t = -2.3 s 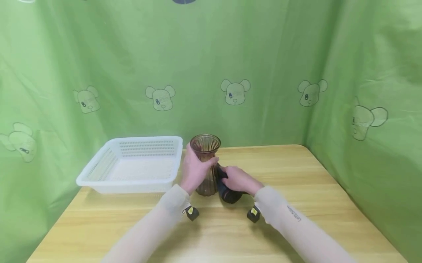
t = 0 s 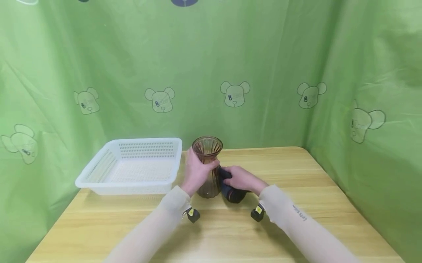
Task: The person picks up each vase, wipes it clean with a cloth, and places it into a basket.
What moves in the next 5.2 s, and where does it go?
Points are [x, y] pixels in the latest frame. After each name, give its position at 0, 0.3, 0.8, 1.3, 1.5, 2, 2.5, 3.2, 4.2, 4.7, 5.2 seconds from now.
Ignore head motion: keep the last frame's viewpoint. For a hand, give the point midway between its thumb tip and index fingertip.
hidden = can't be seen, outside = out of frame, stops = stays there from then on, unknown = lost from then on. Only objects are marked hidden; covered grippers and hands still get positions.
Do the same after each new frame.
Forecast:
dark folded cloth: [231, 186] [232, 186] [230, 167] [232, 189] [232, 183] [230, 170] [232, 190] [229, 173] [230, 169] [233, 189] [233, 177]
right hand: [231, 173] [231, 174] [230, 154] [232, 176] [231, 171] [230, 157] [232, 176] [230, 160] [230, 156] [233, 176] [232, 164]

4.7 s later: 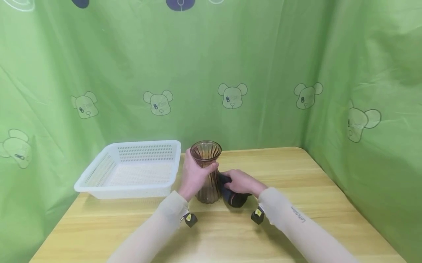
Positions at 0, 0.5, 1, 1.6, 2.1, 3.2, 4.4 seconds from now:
dark folded cloth: [232, 191] [231, 178] [231, 182] [232, 183] [229, 178] [229, 174] [229, 174]
right hand: [232, 178] [230, 165] [231, 170] [230, 169] [229, 166] [230, 160] [229, 161]

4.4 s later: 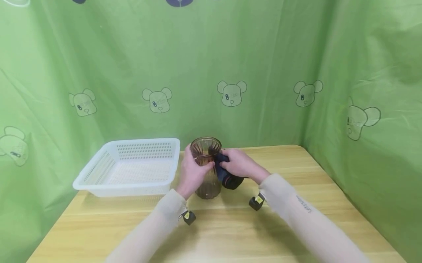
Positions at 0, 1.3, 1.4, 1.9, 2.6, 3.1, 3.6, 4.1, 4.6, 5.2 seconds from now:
dark folded cloth: [228, 172] [226, 179] [227, 184] [228, 181] [226, 182] [228, 180] [228, 174] [230, 187] [228, 169] [231, 187]
right hand: [228, 159] [227, 168] [228, 173] [227, 166] [226, 167] [227, 164] [227, 160] [229, 173] [228, 154] [230, 175]

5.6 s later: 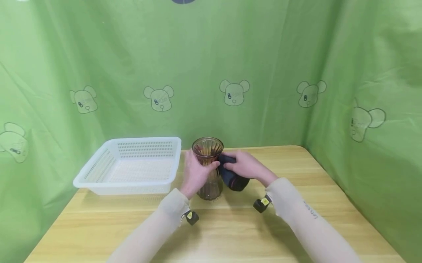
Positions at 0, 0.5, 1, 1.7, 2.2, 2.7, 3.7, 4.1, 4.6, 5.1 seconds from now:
dark folded cloth: [233, 173] [231, 181] [231, 185] [230, 180] [230, 184] [228, 172] [229, 171] [231, 189] [232, 179] [231, 178]
right hand: [231, 159] [231, 167] [231, 170] [229, 167] [230, 169] [230, 156] [231, 155] [233, 176] [231, 162] [231, 163]

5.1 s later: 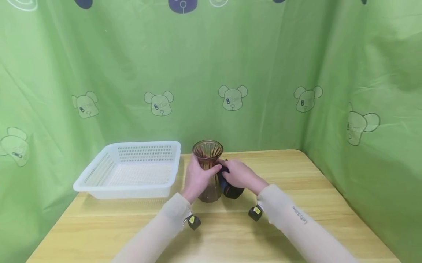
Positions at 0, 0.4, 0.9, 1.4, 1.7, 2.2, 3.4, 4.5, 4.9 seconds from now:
dark folded cloth: [230, 181] [231, 192] [230, 170] [231, 193] [229, 184] [228, 177] [227, 181] [227, 177] [230, 192]
right hand: [230, 166] [232, 178] [230, 156] [231, 179] [229, 168] [228, 164] [228, 165] [229, 162] [230, 178]

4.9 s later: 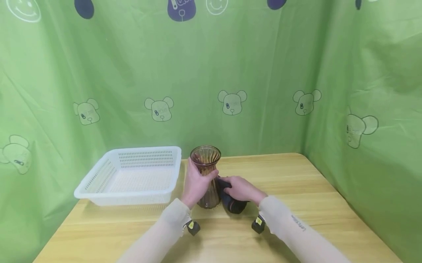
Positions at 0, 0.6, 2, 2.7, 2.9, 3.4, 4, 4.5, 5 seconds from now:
dark folded cloth: [231, 197] [229, 178] [230, 188] [230, 183] [229, 178] [232, 199] [230, 179] [232, 198] [231, 186]
right hand: [231, 182] [230, 163] [230, 173] [231, 167] [231, 162] [232, 184] [230, 166] [232, 184] [232, 170]

